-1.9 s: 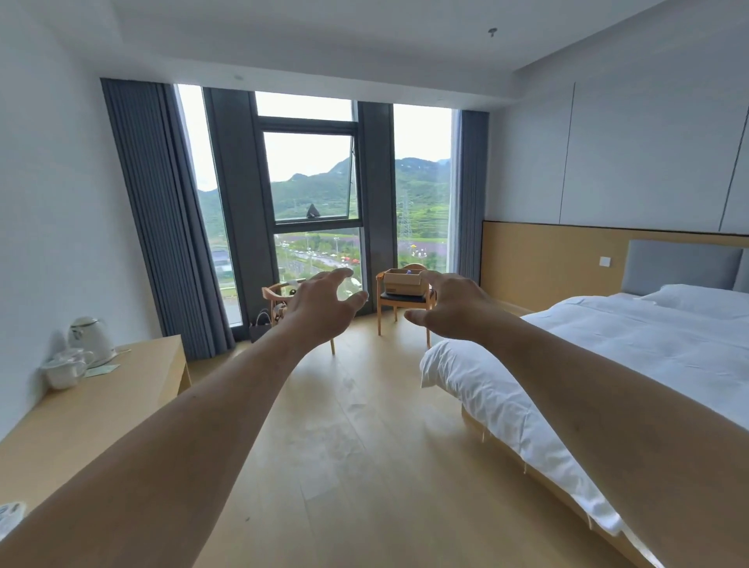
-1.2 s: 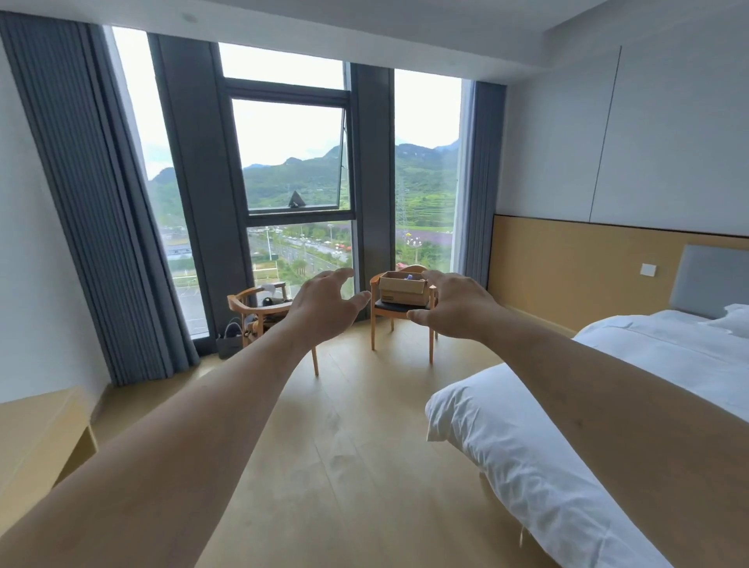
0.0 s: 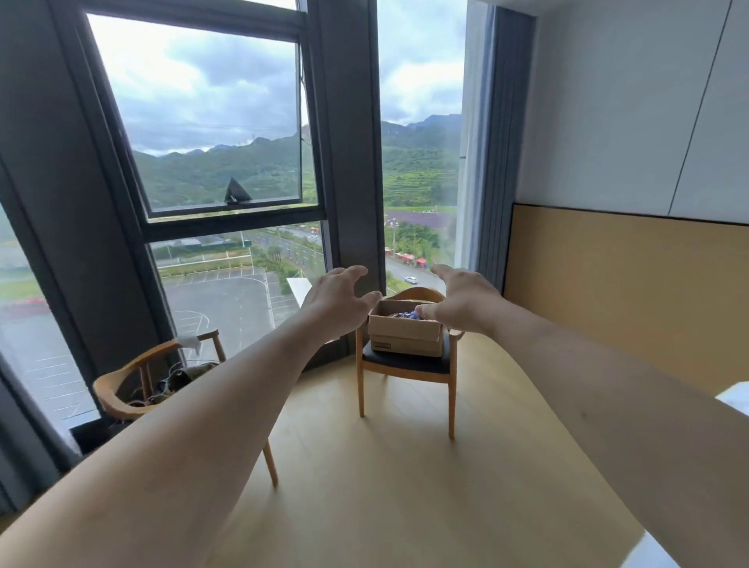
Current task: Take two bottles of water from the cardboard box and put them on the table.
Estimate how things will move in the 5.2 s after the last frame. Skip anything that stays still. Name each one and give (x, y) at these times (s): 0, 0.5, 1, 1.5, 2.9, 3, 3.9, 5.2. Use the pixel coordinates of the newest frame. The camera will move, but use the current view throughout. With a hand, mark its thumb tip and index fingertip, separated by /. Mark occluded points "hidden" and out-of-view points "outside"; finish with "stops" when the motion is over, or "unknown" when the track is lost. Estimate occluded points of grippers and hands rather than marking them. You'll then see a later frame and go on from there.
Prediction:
clear water bottle with purple cap: hidden hidden (405, 323) (405, 323) (405, 323) (405, 323) (398, 303) (269, 246)
clear water bottle with purple cap: hidden hidden (412, 321) (412, 321) (412, 321) (408, 322) (407, 303) (291, 246)
left hand: (379, 290)/(365, 265) (368, 245)/(361, 234) (373, 224)/(369, 217) (392, 217)/(388, 211) (402, 317)/(401, 315) (403, 320)/(402, 317) (401, 303)/(396, 298) (275, 235)/(261, 235)
right hand: (415, 306)/(428, 262) (383, 261)/(394, 240) (384, 235)/(394, 222) (400, 224)/(406, 214) (405, 318)/(414, 320) (406, 321)/(415, 320) (404, 299)/(411, 299) (277, 229)/(280, 235)

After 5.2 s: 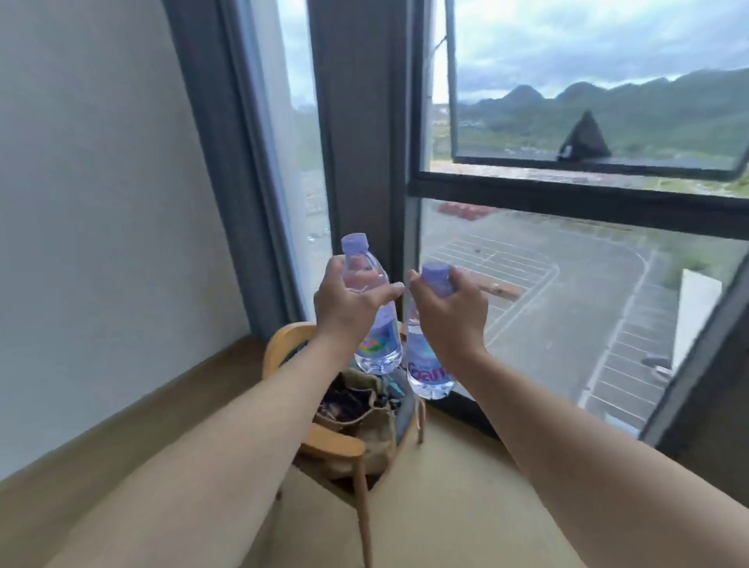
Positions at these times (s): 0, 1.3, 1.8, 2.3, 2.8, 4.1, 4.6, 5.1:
clear water bottle with purple cap: (370, 307) outside outside hidden outside outside outside outside
clear water bottle with purple cap: (431, 333) outside outside outside outside outside outside outside
left hand: (402, 283)/(366, 269) outside unknown
right hand: (413, 270)/(419, 289) outside outside outside outside outside outside outside

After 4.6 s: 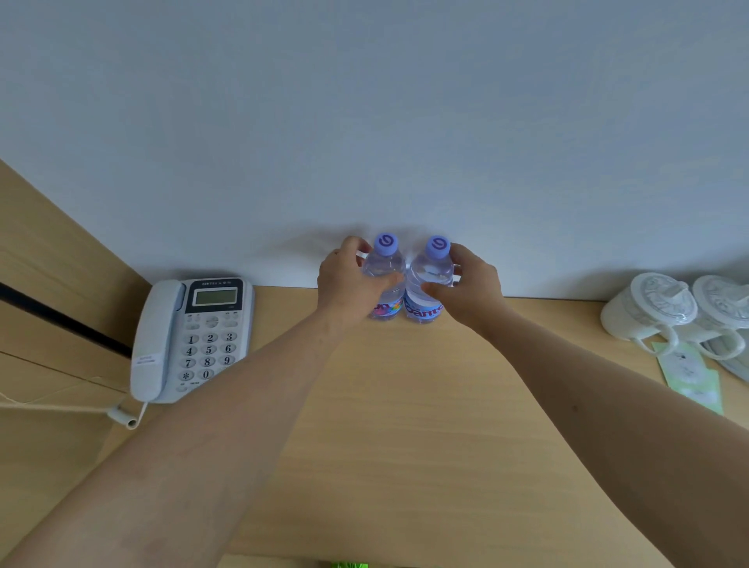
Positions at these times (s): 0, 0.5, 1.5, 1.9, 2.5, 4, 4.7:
clear water bottle with purple cap: (428, 281) (434, 279) (438, 281) (440, 281) (441, 283) outside hidden
left hand: (402, 272)/(369, 254) (403, 275)/(381, 258) (407, 272)/(378, 257) (414, 266)/(379, 251) (416, 266)/(375, 259) unknown
right hand: (427, 284)/(436, 253) (430, 281)/(447, 255) (441, 283)/(447, 253) stops

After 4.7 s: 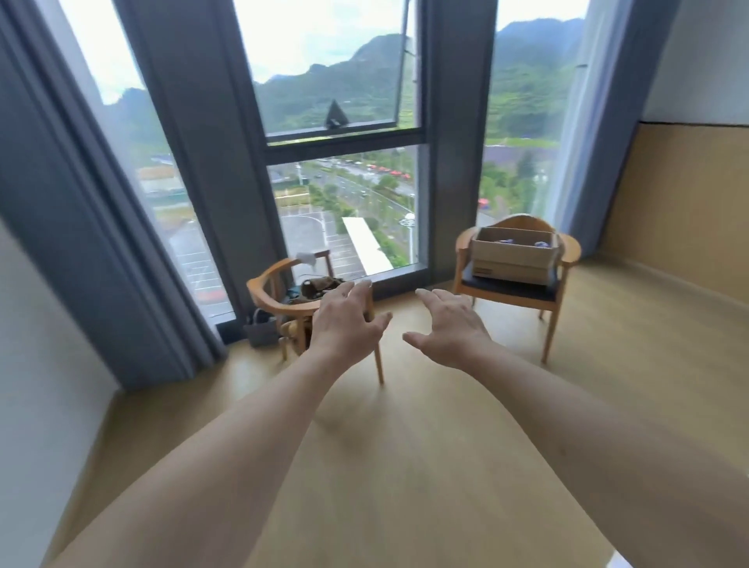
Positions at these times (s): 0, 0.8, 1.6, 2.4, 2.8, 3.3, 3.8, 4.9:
clear water bottle with purple cap: hidden hidden hidden (505, 250) (505, 250) (501, 250) (504, 246) (499, 167)
clear water bottle with purple cap: hidden hidden (547, 248) (547, 248) (543, 251) (540, 254) (542, 243) (526, 151)
left hand: (388, 310)/(367, 278) (510, 215)/(503, 199) (537, 191)/(530, 183) (517, 205)/(512, 202) (508, 233)/(506, 229) (503, 249)/(505, 245) (505, 244)/(505, 241) (507, 162)/(500, 159)
right hand: (404, 332)/(420, 288) (513, 230)/(530, 215) (551, 200)/(560, 193) (531, 210)/(539, 210) (530, 235)/(536, 237) (540, 253)/(544, 254) (539, 244)/(543, 245) (518, 156)/(517, 159)

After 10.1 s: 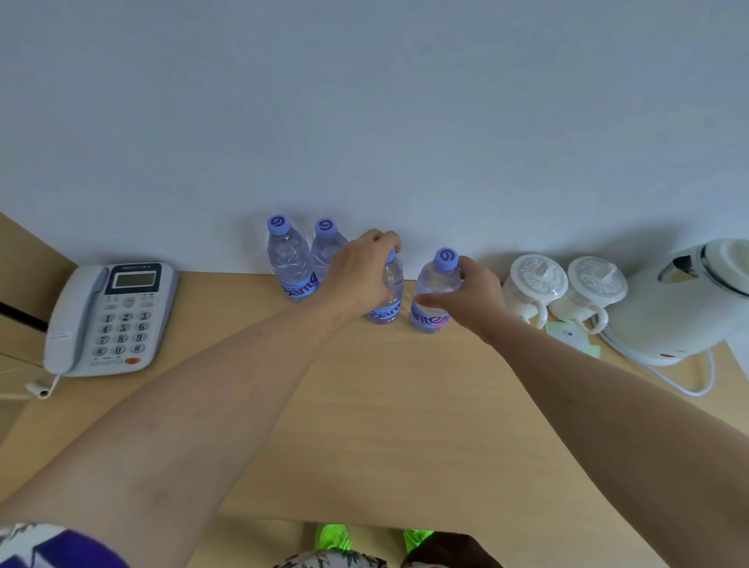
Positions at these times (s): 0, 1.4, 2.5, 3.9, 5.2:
clear water bottle with purple cap: (387, 288) (381, 263) (376, 359) hidden hidden
clear water bottle with purple cap: (435, 290) (417, 264) (433, 355) hidden hidden
left hand: (381, 292)/(392, 256) (368, 271)/(380, 237) outside unknown
right hand: (419, 298)/(438, 276) (420, 276)/(428, 241) outside unknown

